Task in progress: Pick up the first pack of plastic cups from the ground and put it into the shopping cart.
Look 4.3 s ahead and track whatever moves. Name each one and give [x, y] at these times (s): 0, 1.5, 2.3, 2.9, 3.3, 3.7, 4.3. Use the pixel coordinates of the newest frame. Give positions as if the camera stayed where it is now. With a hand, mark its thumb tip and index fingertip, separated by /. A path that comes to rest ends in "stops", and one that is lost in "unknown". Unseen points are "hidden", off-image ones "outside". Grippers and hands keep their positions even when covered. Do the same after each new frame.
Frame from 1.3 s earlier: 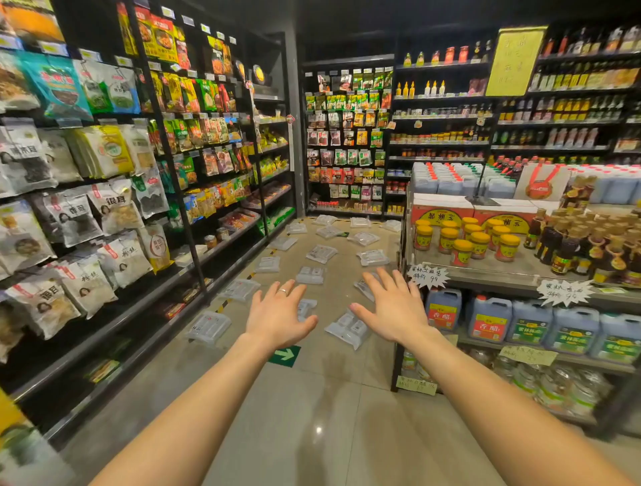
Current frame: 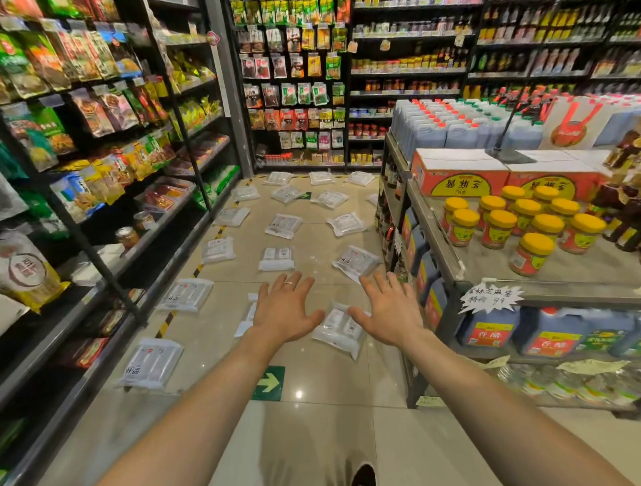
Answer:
clear pack of plastic cups: [340, 331] [340, 331] [344, 329] [338, 251] [329, 165] [329, 95] [346, 76]
left hand: [323, 304]/[311, 270] [328, 262]/[326, 262] [334, 315]/[329, 308] [324, 245]/[318, 235] [313, 163]/[304, 151] [310, 95]/[299, 79] [331, 74]/[325, 53]
right hand: [350, 300]/[364, 268] [344, 270]/[355, 270] [351, 324]/[363, 319] [347, 248]/[358, 241] [341, 161]/[354, 150] [346, 92]/[360, 72] [366, 75]/[387, 54]

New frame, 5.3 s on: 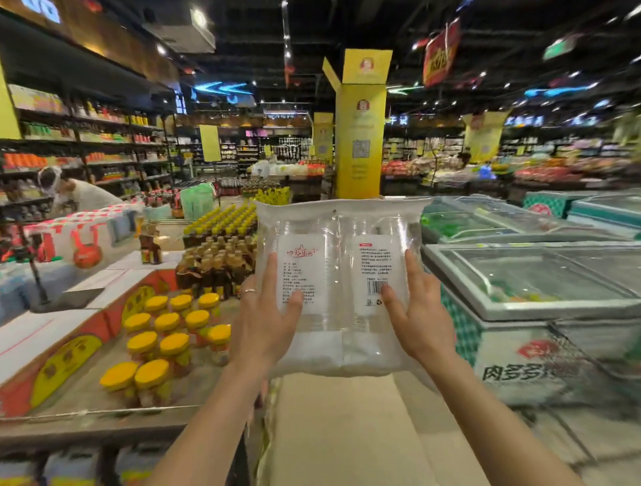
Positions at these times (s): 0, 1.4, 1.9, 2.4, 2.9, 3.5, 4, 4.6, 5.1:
clear pack of plastic cups: [339, 287] outside outside outside outside [617, 334] [601, 354] [598, 361] [613, 355]
left hand: [297, 286]/[268, 249] [607, 268]/[595, 244] outside outside [616, 295]/[596, 282] [602, 336]/[580, 327] [589, 353]/[574, 343] [583, 362]/[561, 352] [584, 311]/[564, 303]
right hand: [385, 284]/[413, 247] outside outside outside outside [631, 338]/[629, 330] [612, 362]/[611, 354] [607, 364]/[600, 357] [597, 308]/[587, 299]

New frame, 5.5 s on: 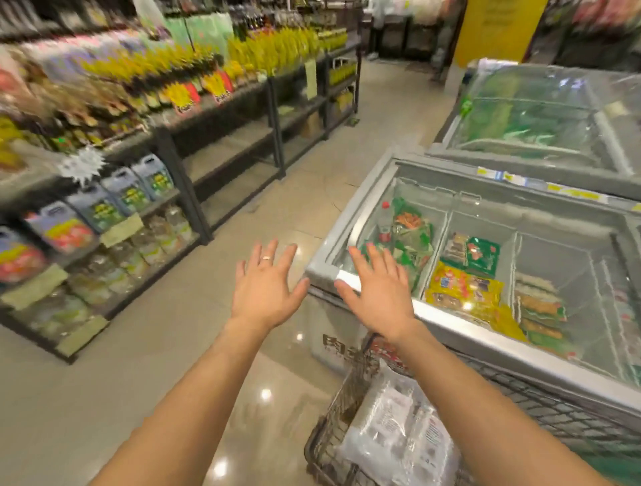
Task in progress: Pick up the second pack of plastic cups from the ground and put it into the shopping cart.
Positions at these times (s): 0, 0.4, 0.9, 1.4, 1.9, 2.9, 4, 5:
left hand: [297, 274]/[281, 239] outside unknown
right hand: [329, 274]/[345, 238] outside/[21, 171] outside unknown

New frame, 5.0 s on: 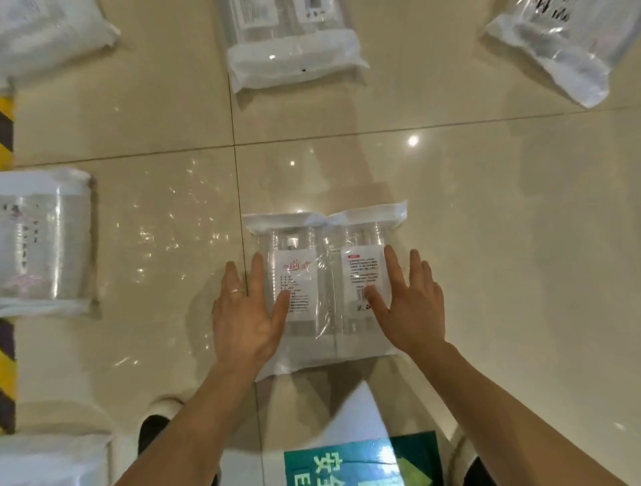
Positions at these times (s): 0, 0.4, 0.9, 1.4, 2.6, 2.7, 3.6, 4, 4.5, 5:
clear pack of plastic cups: [327, 289] [330, 284] [360, 35] hidden hidden hidden hidden hidden hidden hidden
left hand: [285, 287]/[254, 255] [296, 295]/[265, 266] unknown

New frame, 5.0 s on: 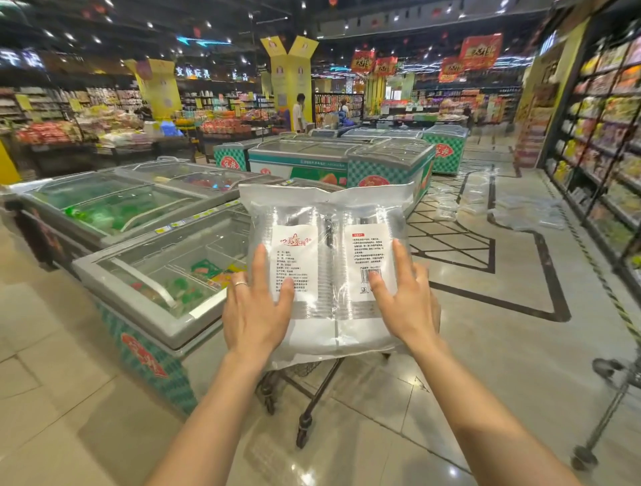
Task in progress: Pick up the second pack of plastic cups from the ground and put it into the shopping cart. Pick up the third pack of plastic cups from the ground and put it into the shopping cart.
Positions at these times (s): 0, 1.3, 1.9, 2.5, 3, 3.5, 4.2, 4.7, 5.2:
clear pack of plastic cups: [329, 271] [292, 230] [296, 278] [288, 309] [288, 302] [294, 277] hidden hidden hidden
left hand: [288, 273]/[259, 241] [276, 244]/[259, 237] [286, 287]/[269, 289] [283, 319]/[268, 319] [280, 310]/[263, 312] [258, 275]/[239, 274] [260, 359]/[212, 391] unknown
right hand: [376, 268]/[399, 235] [308, 231]/[311, 220] [305, 277]/[303, 269] [296, 306]/[293, 299] [294, 303]/[289, 294] [267, 265]/[256, 260] [241, 328]/[194, 316] unknown

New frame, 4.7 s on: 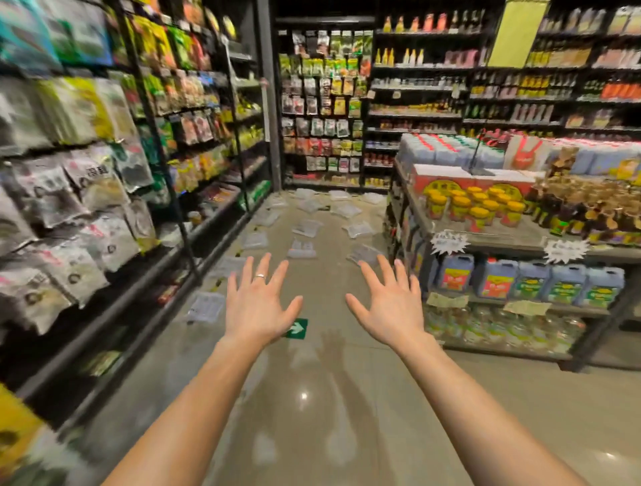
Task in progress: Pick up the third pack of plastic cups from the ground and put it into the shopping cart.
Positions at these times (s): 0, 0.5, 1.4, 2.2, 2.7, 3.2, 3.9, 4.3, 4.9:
clear pack of plastic cups: [205, 307] [205, 307] [205, 307] [205, 307] [205, 307] [205, 307] [203, 306] [207, 272] [213, 161]
left hand: [300, 293]/[284, 255] [216, 258]/[193, 238] [187, 214]/[173, 204] [186, 203]/[181, 195] [194, 217]/[191, 216] [187, 262]/[187, 259] [193, 300]/[191, 296] [198, 269]/[194, 262] [202, 160]/[197, 151]
right hand: [347, 291]/[362, 256] [255, 246]/[261, 222] [210, 209]/[212, 196] [198, 203]/[206, 198] [208, 218]/[217, 220] [204, 266]/[214, 262] [207, 305]/[218, 301] [214, 271]/[223, 265] [224, 161]/[232, 154]

